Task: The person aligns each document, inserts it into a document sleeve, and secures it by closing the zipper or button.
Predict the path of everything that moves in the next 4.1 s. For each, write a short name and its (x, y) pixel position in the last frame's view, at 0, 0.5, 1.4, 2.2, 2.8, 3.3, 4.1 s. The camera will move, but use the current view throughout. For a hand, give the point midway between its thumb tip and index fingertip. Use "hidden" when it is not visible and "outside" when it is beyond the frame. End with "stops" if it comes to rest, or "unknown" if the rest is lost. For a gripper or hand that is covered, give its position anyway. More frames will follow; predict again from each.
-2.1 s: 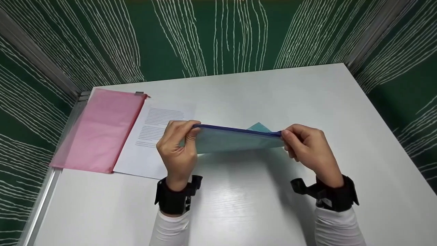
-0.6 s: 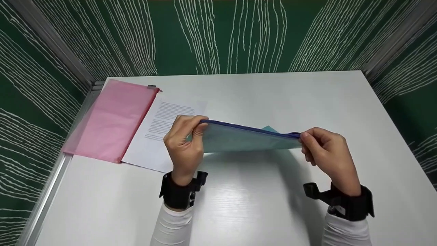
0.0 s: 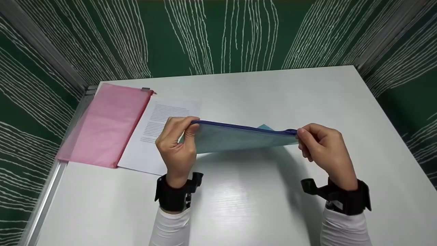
right hand: (308, 135) (312, 134) (313, 132) (314, 132) (318, 131) (322, 131) (325, 130)

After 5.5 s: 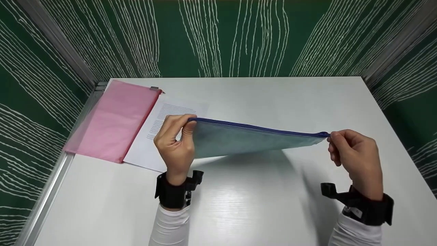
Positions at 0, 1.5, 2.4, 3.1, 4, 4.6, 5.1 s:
blue mesh zipper pouch: (249, 139) (248, 140) (240, 147) (236, 145) (261, 99) (295, 76) (288, 88)
left hand: (205, 117) (202, 116) (212, 119) (208, 119) (197, 106) (246, 125) (246, 128)
right hand: (338, 138) (346, 136) (328, 138) (284, 153) (326, 131) (344, 121) (337, 120)

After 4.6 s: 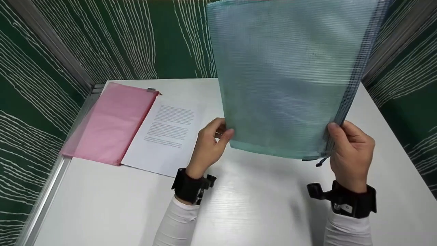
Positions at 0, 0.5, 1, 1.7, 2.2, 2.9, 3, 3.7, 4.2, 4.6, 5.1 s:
blue mesh zipper pouch: (290, 77) (283, 89) (274, 128) (269, 124) (269, 119) stops
left hand: (242, 126) (243, 129) (243, 133) (246, 139) (250, 136) (245, 137) (243, 138) (208, 141) (163, 143) (138, 144) (134, 141)
right hand: (339, 121) (332, 119) (319, 123) (319, 127) (319, 121) (315, 122) (313, 122) (277, 125) (238, 131) (221, 138) (210, 143)

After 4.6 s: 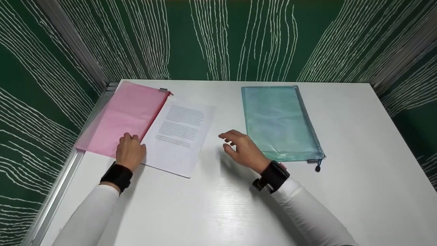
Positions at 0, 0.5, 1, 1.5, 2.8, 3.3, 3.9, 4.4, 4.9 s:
pink zipper pouch: (124, 120) (124, 120) (123, 120) (124, 117) (191, 137) (209, 146) (229, 159) (243, 149) (242, 150)
left hand: (149, 141) (145, 138) (145, 136) (144, 124) (220, 151) (228, 145) (206, 115) (222, 119) (229, 125)
right hand: (231, 139) (219, 144) (212, 148) (212, 148) (220, 126) (232, 134) (250, 143) (265, 129) (249, 124)

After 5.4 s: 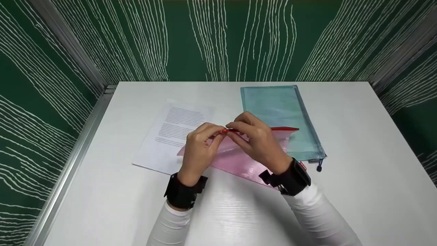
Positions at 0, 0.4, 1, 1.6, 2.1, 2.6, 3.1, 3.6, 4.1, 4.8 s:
left hand: (235, 130) (240, 135) (247, 140) (247, 140) (247, 139) (246, 138) (244, 137) (242, 136) (240, 135) (239, 134)
right hand: (236, 130) (243, 136) (252, 142) (253, 142) (255, 141) (258, 139) (260, 138) stops

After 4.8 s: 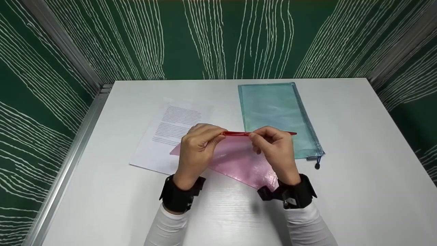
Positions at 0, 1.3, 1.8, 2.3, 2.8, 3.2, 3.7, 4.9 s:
pink zipper pouch: (240, 156) (238, 158) (236, 158) (235, 158) (234, 158) (233, 158) (232, 157) (229, 156)
left hand: (235, 132) (228, 129) (225, 127) (224, 127) (221, 127) (219, 126) (216, 125) (212, 123)
right hand: (260, 136) (263, 133) (265, 132) (265, 132) (267, 131) (268, 131) (270, 129) (274, 129)

